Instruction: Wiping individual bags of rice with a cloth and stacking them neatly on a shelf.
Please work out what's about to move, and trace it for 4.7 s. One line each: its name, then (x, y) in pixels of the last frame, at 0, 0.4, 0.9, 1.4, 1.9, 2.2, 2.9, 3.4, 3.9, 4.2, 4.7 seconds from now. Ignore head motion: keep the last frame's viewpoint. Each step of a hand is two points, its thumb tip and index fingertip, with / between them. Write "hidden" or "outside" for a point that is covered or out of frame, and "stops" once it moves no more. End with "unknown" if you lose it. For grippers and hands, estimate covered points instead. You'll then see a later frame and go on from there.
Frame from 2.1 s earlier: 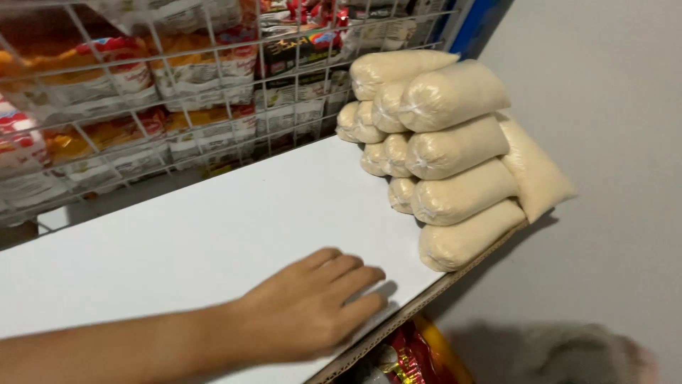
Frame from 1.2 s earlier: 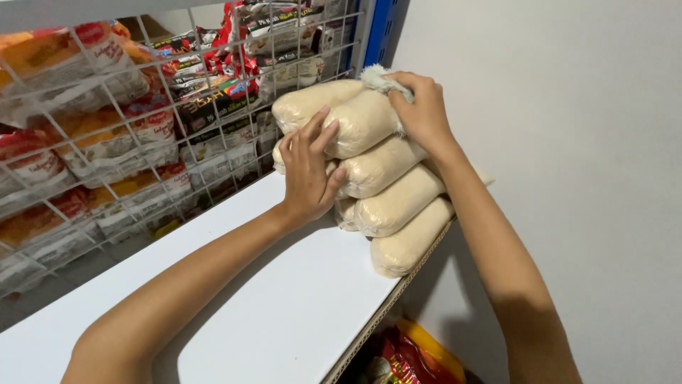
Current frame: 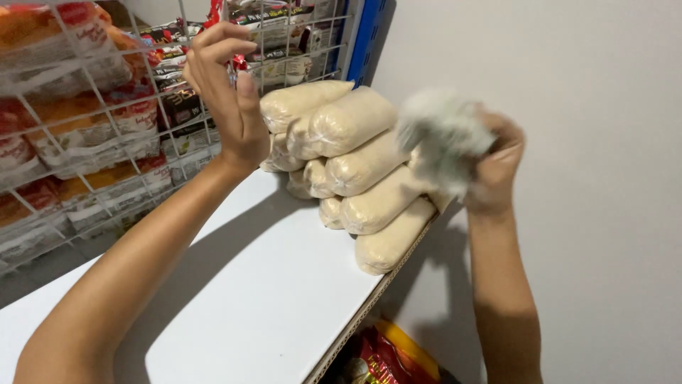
pale green cloth: (442, 139) (408, 81) (329, 95) (464, 123) (392, 129) (319, 207) (402, 136) (332, 191) (434, 164) (406, 179) (450, 201)
left hand: (240, 76)/(253, 52) (318, 99)/(322, 82) (311, 49)/(312, 38) (347, 65)/(352, 67) (327, 139)/(352, 114) (324, 140)/(353, 110) (315, 148)/(352, 111) (318, 144)/(357, 112) (318, 151)/(357, 114) stops
right hand: (462, 138)/(470, 137) (415, 77)/(412, 58) (337, 106)/(321, 98) (467, 121)/(475, 102) (394, 155)/(377, 137) (346, 200)/(335, 195) (404, 141)/(403, 122) (342, 222)/(326, 200) (436, 186)/(426, 160) (406, 199)/(392, 176) (466, 218)/(458, 195)

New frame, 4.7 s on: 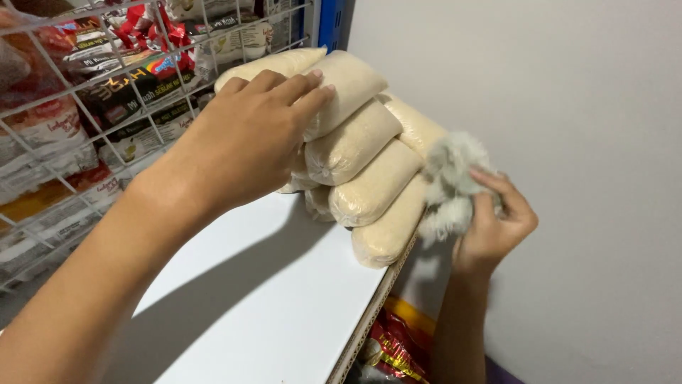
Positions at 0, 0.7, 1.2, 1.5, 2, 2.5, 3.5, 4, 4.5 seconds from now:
pale green cloth: (452, 183) (432, 169) (392, 233) (422, 201) (467, 154) (405, 115) (402, 118) (399, 115) (472, 175)
left hand: (286, 144)/(328, 94) (388, 158)/(366, 149) unknown
right hand: (473, 202)/(461, 176) (431, 186)/(418, 164) (406, 244)/(388, 240) (421, 219)/(407, 209) (475, 172)/(471, 149) (412, 130)/(396, 104) (401, 95)/(382, 87) (402, 91)/(387, 94) (481, 137)/(485, 151)

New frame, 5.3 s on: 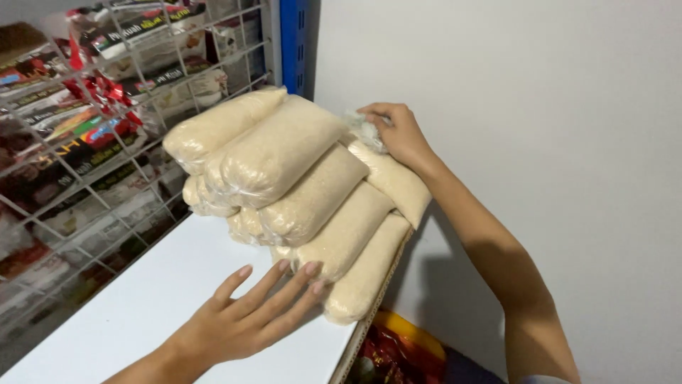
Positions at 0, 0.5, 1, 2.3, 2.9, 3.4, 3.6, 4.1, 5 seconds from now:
pale green cloth: (365, 130) (433, 195) (428, 187) (231, 167) (341, 190) (439, 167) (381, 171) (427, 286) hidden
left hand: (313, 307)/(324, 281) (411, 211)/(423, 182) (422, 222)/(415, 172) (379, 259)/(393, 228) (387, 361)/(379, 332) outside outside (398, 253)/(381, 236) (377, 171)/(389, 151)
right hand: (370, 114)/(357, 112) (453, 186)/(447, 168) (442, 178)/(430, 158) (251, 170)/(224, 167) (339, 188)/(328, 165) (462, 163)/(457, 138) (405, 167)/(379, 145) (434, 251)/(412, 253) (401, 219)/(412, 173)

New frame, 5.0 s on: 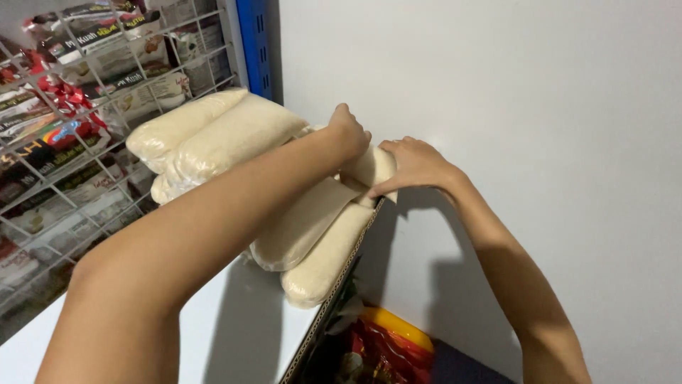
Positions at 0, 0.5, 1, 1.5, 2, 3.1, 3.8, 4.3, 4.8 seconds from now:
pale green cloth: hidden hidden outside (228, 64) hidden (284, 115) (317, 245) (328, 276) (339, 233)
clear plastic bag of rice: (368, 165) (412, 145) (230, 16) (203, 96) (201, 101) stops
left hand: (348, 159)/(360, 140) (375, 139)/(419, 111) unknown
right hand: (368, 201)/(380, 158) (405, 175)/(430, 128) (274, 63)/outside (241, 98)/(201, 77) (194, 54)/(248, 89) (303, 151)/(270, 125) (341, 244)/(310, 238) (356, 265)/(333, 272) (363, 241)/(348, 250)

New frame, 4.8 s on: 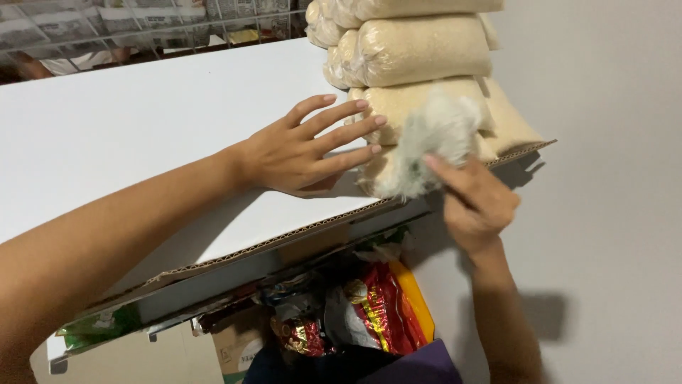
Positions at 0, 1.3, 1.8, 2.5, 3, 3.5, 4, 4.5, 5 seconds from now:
pale green cloth: (435, 144) (549, 76) (522, 50) (494, 22) (494, 40) (526, 139) (527, 133) outside outside
left hand: (345, 166)/(383, 151) (343, 187)/(386, 172) (349, 168)/(389, 158) (355, 168)/(392, 145) (352, 161)/(392, 135) (347, 165)/(373, 126) (342, 188)/(370, 146) (328, 167)/(341, 106) (343, 135)/(345, 65)
right hand: (452, 171)/(432, 164) (563, 83)/(568, 63) outside (483, 22)/(474, 5) (494, 39)/(484, 40) (548, 146)/(520, 123) (541, 130)/(525, 110) (488, 22)/outside outside

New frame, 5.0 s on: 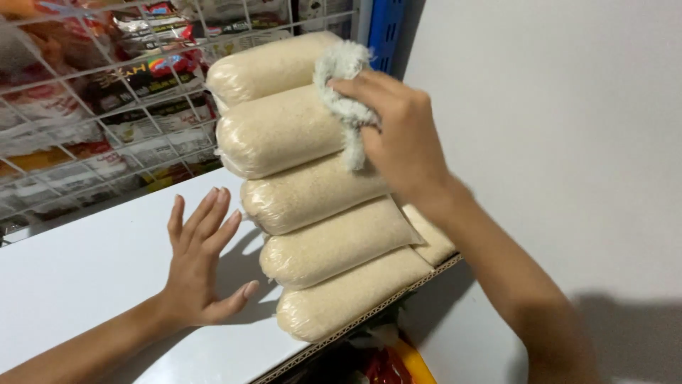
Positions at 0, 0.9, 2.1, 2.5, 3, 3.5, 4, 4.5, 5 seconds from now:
pale green cloth: (344, 94) (360, 109) (362, 172) (359, 224) (334, 233) (351, 280) (413, 270) (322, 359) (158, 374)
left hand: (254, 281)/(237, 217) (258, 172)/(245, 122) (230, 240)/(242, 238) (215, 277)/(237, 279) (229, 260)/(235, 258) (238, 276)/(237, 268) (237, 329)/(241, 328) (204, 236)/(217, 231) (22, 120)/(28, 117)
right hand: (358, 119)/(327, 87) (358, 135)/(345, 106) (355, 199)/(349, 188) (347, 238)/(346, 221) (312, 287)/(325, 245) (345, 321)/(327, 281) (421, 289)/(399, 265) (324, 370)/(330, 349) outside

